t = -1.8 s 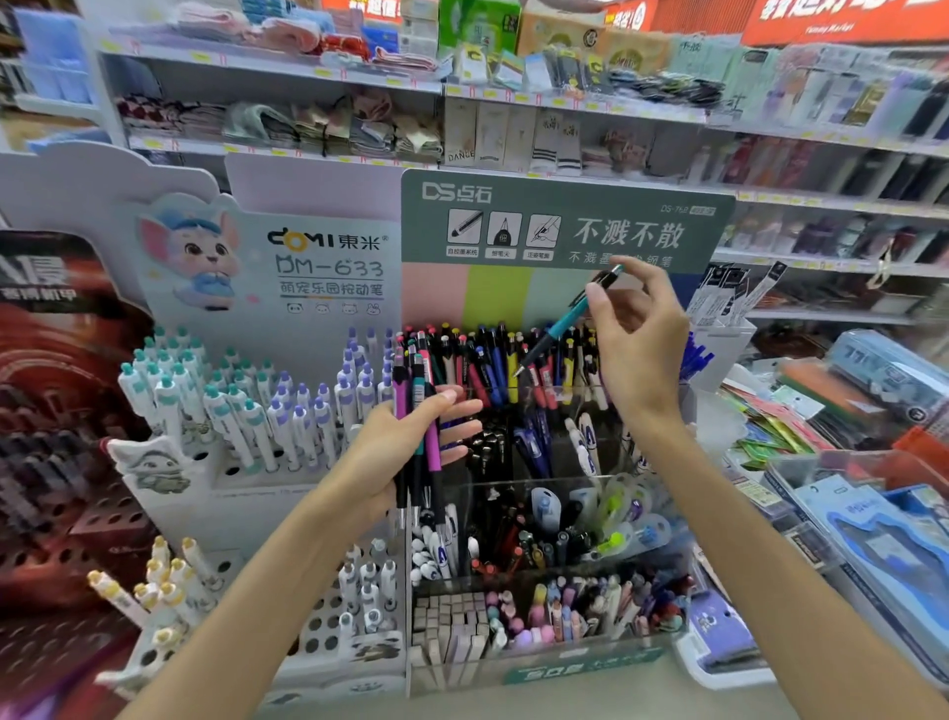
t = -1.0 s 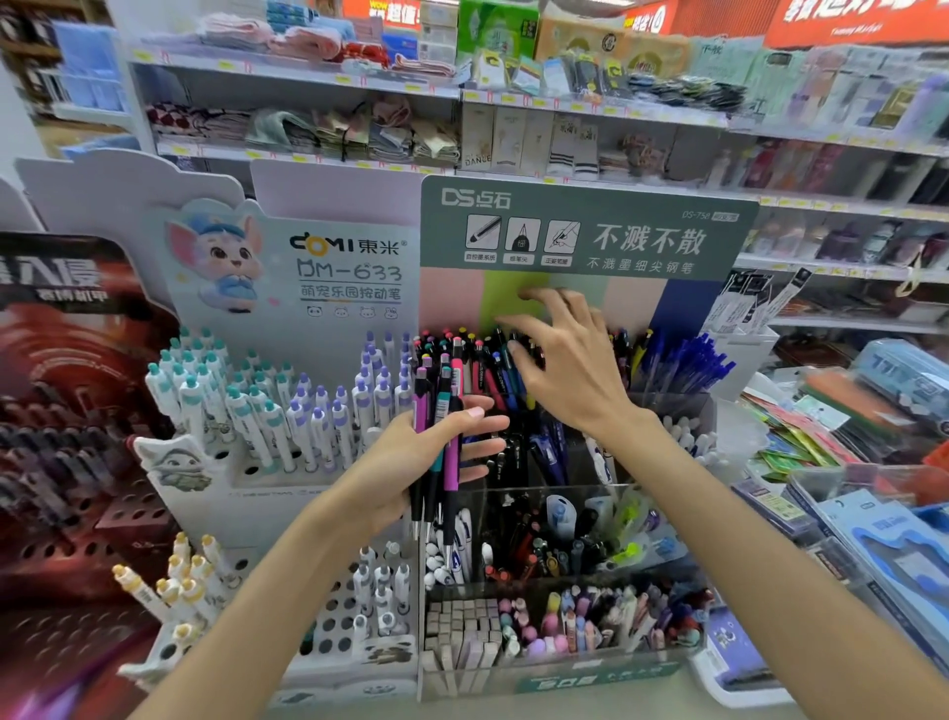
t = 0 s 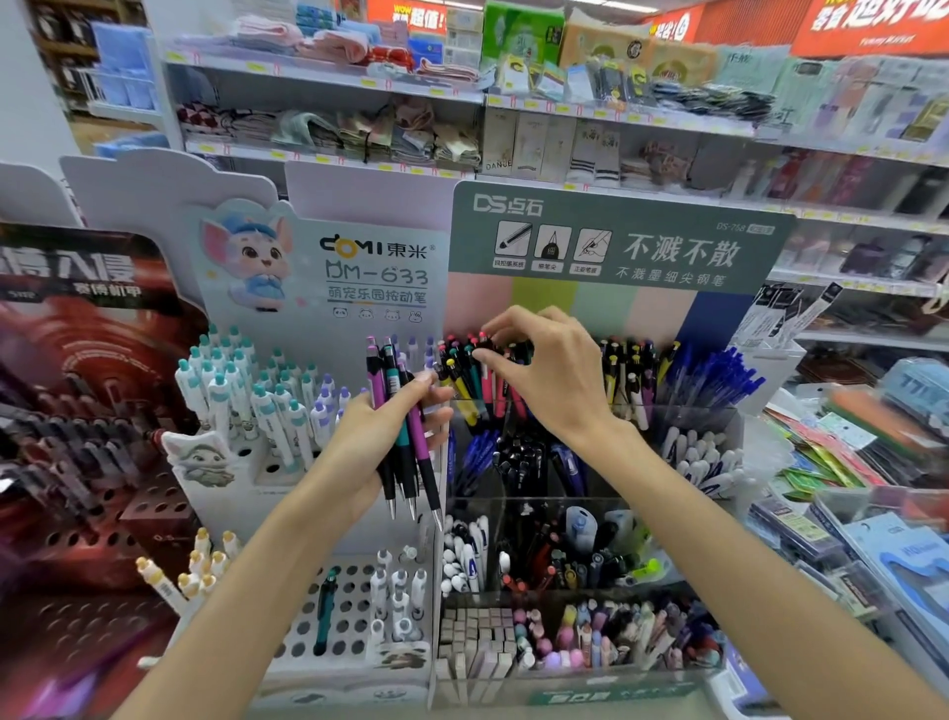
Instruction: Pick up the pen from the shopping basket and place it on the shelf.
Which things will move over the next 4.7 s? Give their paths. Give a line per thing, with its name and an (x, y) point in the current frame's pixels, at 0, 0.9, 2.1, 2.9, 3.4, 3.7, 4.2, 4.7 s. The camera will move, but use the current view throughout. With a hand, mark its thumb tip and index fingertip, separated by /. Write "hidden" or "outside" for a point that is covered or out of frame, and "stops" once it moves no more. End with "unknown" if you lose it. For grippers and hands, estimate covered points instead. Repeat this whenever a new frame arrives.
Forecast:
bunch of purple and teal pens: (400, 423) (452, 446) (454, 452) (384, 424) (388, 434) (387, 434) (487, 447) (569, 455)
purple pen with black grip: (418, 438) (496, 418) hidden hidden hidden hidden hidden hidden
teal pen with black grip: (400, 428) (464, 432) (465, 449) (537, 335) (483, 376) hidden hidden hidden
purple pen with black grip: hidden hidden hidden hidden hidden hidden (510, 429) (767, 353)
left hand: (433, 373)/(446, 386) (511, 422)/(515, 433) (497, 409)/(520, 419) (412, 369)/(437, 379) (419, 383)/(442, 391) (424, 382)/(447, 391) (536, 418)/(556, 430) (616, 406)/(645, 428)
right hand: (472, 350)/(486, 327) (515, 362)/(512, 373) (506, 361)/(504, 370) (571, 308)/(582, 287) (468, 346)/(482, 328) (456, 373)/(464, 349) (525, 386)/(517, 406) (817, 335)/(810, 335)

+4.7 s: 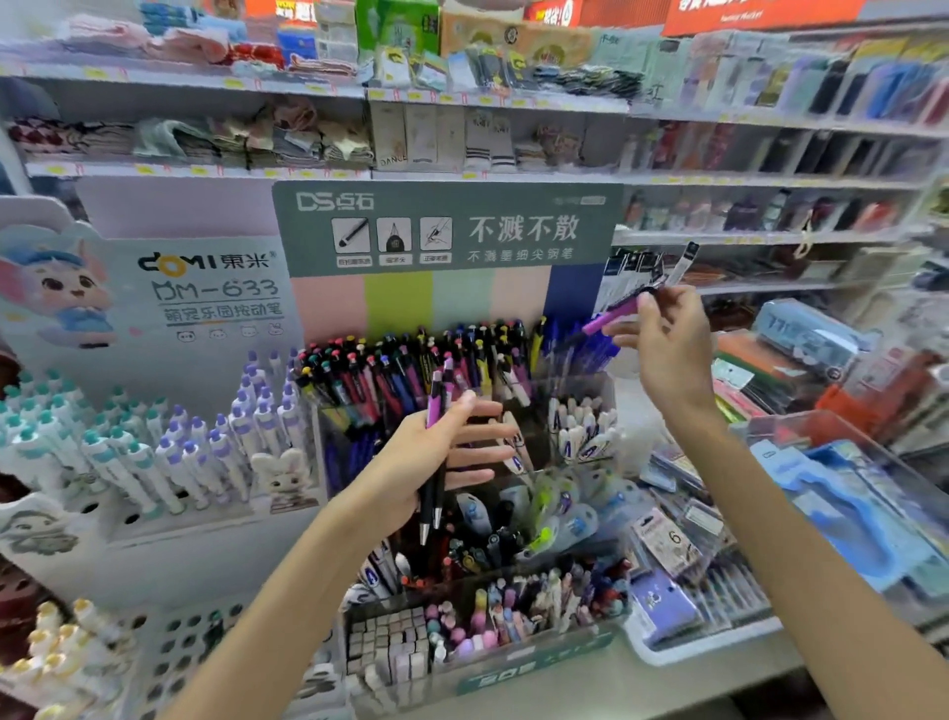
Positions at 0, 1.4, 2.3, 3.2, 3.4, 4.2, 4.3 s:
bunch of purple and teal pens: (436, 445) (473, 433) hidden hidden hidden hidden hidden
purple pen with black grip: hidden (517, 413) (531, 364) hidden hidden hidden hidden
purple pen with black grip: hidden hidden (443, 445) (587, 327) (545, 352) hidden hidden
left hand: (474, 390)/(507, 405) (518, 386)/(542, 410) (455, 396)/(478, 404) (529, 346)/(530, 333) (519, 343)/(523, 331) (563, 392)/(577, 374) (619, 451)/(634, 433)
right hand: (647, 294)/(642, 294) (542, 356)/(528, 369) (542, 335)/(541, 320) (579, 329)/(621, 267) (559, 348)/(566, 283) (631, 444)/(616, 418) (686, 519)/(665, 496)

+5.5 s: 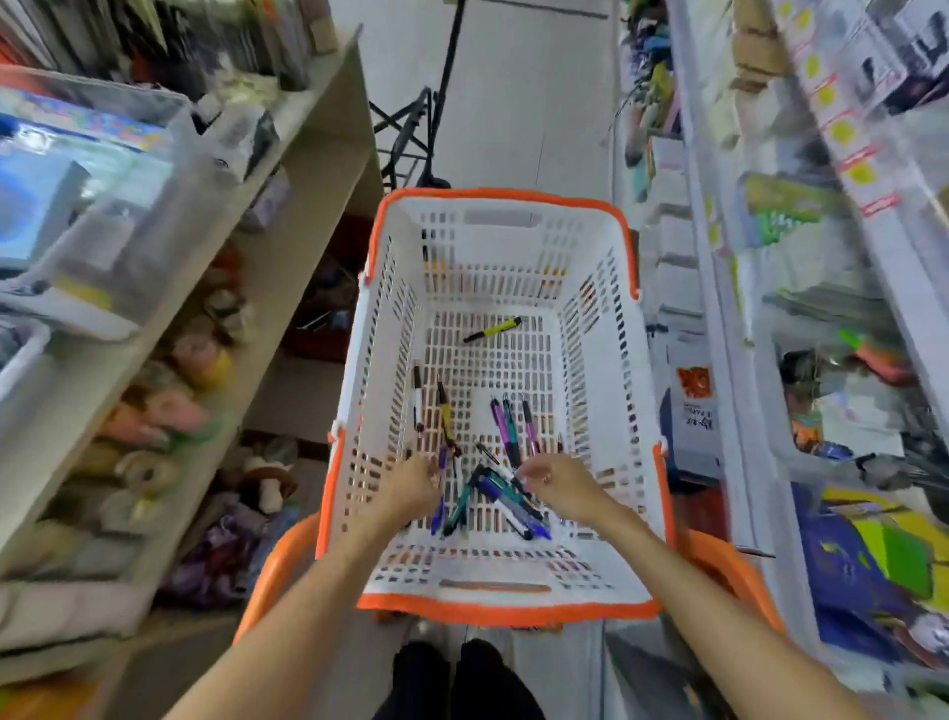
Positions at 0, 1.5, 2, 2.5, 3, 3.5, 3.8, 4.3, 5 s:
bunch of blue, teal and white pens: (497, 497) (468, 440) (484, 419) (468, 431) (480, 458) (457, 414) (445, 406) (458, 406) (433, 404)
teal pen with black grip: hidden hidden hidden hidden (490, 422) (504, 349) (467, 374) (474, 383) hidden
clear blue pen: hidden hidden hidden (485, 440) (477, 477) (475, 414) (468, 400) (476, 415) (504, 403)
left hand: (428, 492)/(434, 471) (480, 418)/(498, 410) (498, 412)/(520, 415) (497, 405)/(504, 416) (518, 454)/(517, 459) (470, 382)/(479, 378) (464, 378)/(471, 367) (479, 386)/(488, 375) (450, 381)/(458, 378)
right hand: (526, 482)/(511, 479) (502, 416)/(485, 424) (493, 421)/(499, 396) (514, 381)/(500, 393) (510, 382)/(511, 391) (520, 380)/(526, 380) (491, 400)/(487, 388) (472, 421)/(475, 431) (533, 367)/(522, 385)

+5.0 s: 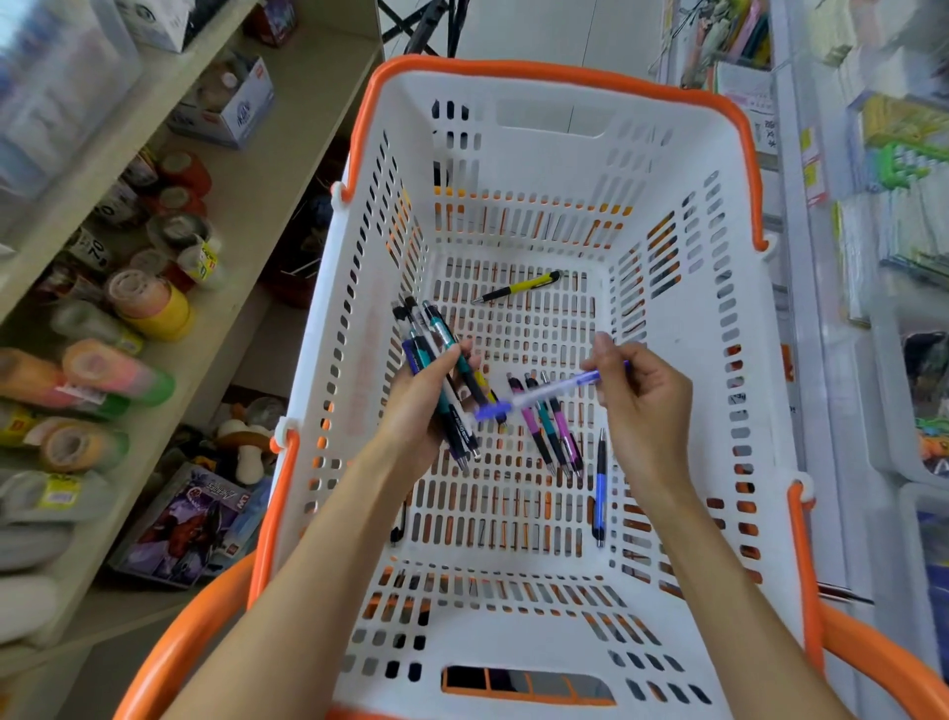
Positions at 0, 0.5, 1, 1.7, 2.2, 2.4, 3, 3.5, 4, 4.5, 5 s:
bunch of blue, teal and white pens: (437, 382) (515, 457) (505, 460) (474, 480) (482, 463) (477, 462) (496, 461) (455, 386) (498, 461) (489, 474) (489, 473)
clear blue pen: (546, 390) (558, 470) (542, 472) hidden hidden hidden hidden hidden hidden hidden hidden
white pen with black grip: hidden (507, 482) (498, 485) (469, 492) (466, 479) (458, 479) (538, 410) (504, 371) (518, 488) (492, 499) (485, 501)
left hand: (464, 350)/(475, 345) (564, 442)/(578, 446) (559, 447)/(567, 452) (536, 484)/(539, 483) (537, 458)/(537, 459) (533, 458)/(536, 459) (539, 467)/(538, 463) (472, 342)/(497, 345) (551, 457)/(551, 460) (544, 491)/(544, 493) (545, 482)/(550, 489)
right hand: (597, 338)/(576, 366) (562, 367)/(588, 424) (552, 379)/(546, 373) (517, 450)/(524, 434) (511, 426)/(530, 394) (507, 432)/(523, 402) (588, 355)/(592, 364) (527, 398)/(544, 398) (523, 412)/(508, 373) (526, 416)/(527, 407) (565, 382)/(558, 378)

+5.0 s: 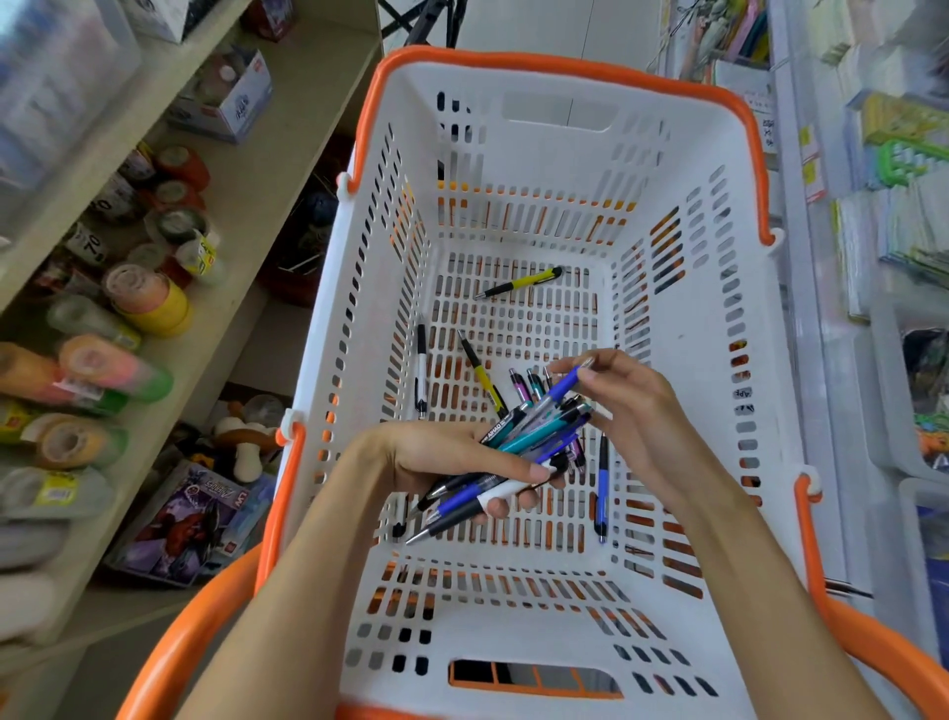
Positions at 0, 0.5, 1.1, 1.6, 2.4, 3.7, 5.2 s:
bunch of blue, teal and white pens: (497, 468) (474, 387) (447, 362) (484, 405) (518, 556) hidden hidden
white pen with black grip: (492, 496) (502, 401) hidden hidden hidden hidden hidden
clear blue pen: (546, 404) (563, 322) (480, 352) (490, 424) hidden hidden hidden
left hand: (553, 476)/(558, 483) (503, 361)/(521, 365) (473, 336)/(495, 311) (515, 408)/(537, 375) (579, 595)/(570, 583) unknown
right hand: (572, 376)/(565, 372) (601, 351)/(615, 351) (508, 417)/(514, 407) (581, 335)/(551, 345) (576, 429)/(525, 455) unknown

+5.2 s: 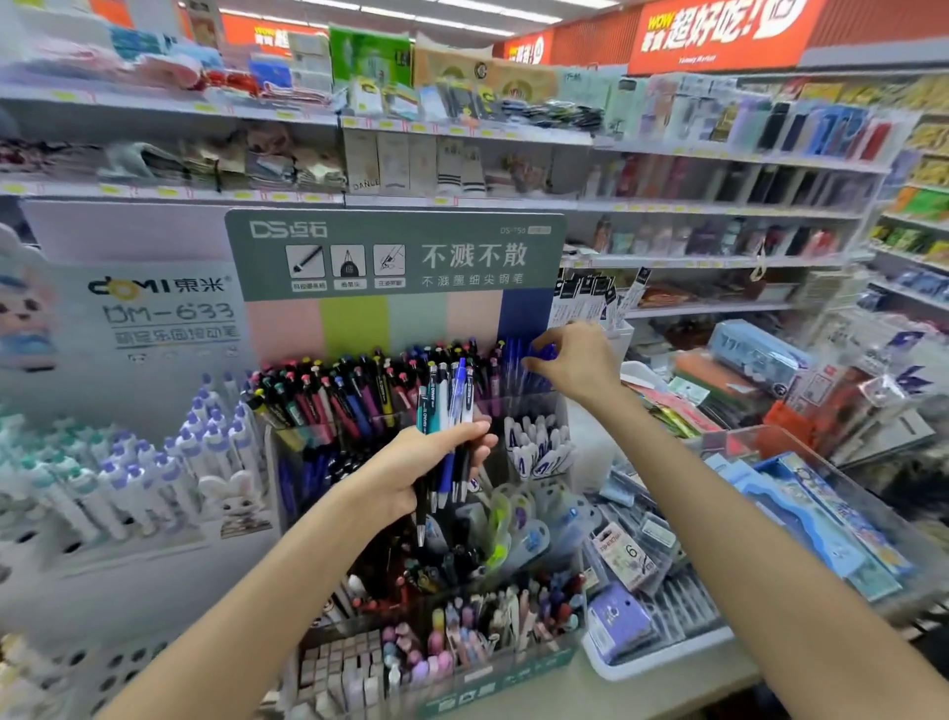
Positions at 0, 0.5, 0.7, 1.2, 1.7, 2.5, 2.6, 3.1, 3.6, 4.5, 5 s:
bunch of blue, teal and white pens: (443, 438) (477, 438) (461, 428) (444, 428) (444, 439) (352, 433) (357, 431) (406, 450) (293, 423) (277, 439) (365, 448)
white pen with black grip: hidden hidden hidden (458, 417) (473, 413) (498, 377) (494, 375) hidden hidden hidden hidden
clear blue pen: (454, 423) (490, 438) (509, 409) (544, 363) hidden hidden hidden hidden hidden hidden hidden
white pen with black grip: hidden hidden hidden hidden hidden hidden hidden (429, 412) (447, 331) (373, 402) hidden
left hand: (488, 427)/(492, 427) (524, 418)/(512, 454) (483, 388)/(502, 436) (471, 386)/(482, 422) (484, 412)/(496, 428) (388, 394)/(402, 409) (391, 395)/(407, 412) (434, 407)/(446, 419) (322, 374)/(342, 380) (313, 397)/(330, 409) (388, 418)/(408, 429)
right hand: (518, 358)/(529, 344) (497, 390)/(500, 390) (542, 367)/(536, 367) (528, 365)/(538, 356) (492, 364)/(491, 392) (502, 356)/(507, 346) (491, 359)/(500, 350) (469, 363)/(468, 374) (466, 313)/(479, 306) (354, 373)/(361, 365) (402, 397)/(399, 396)

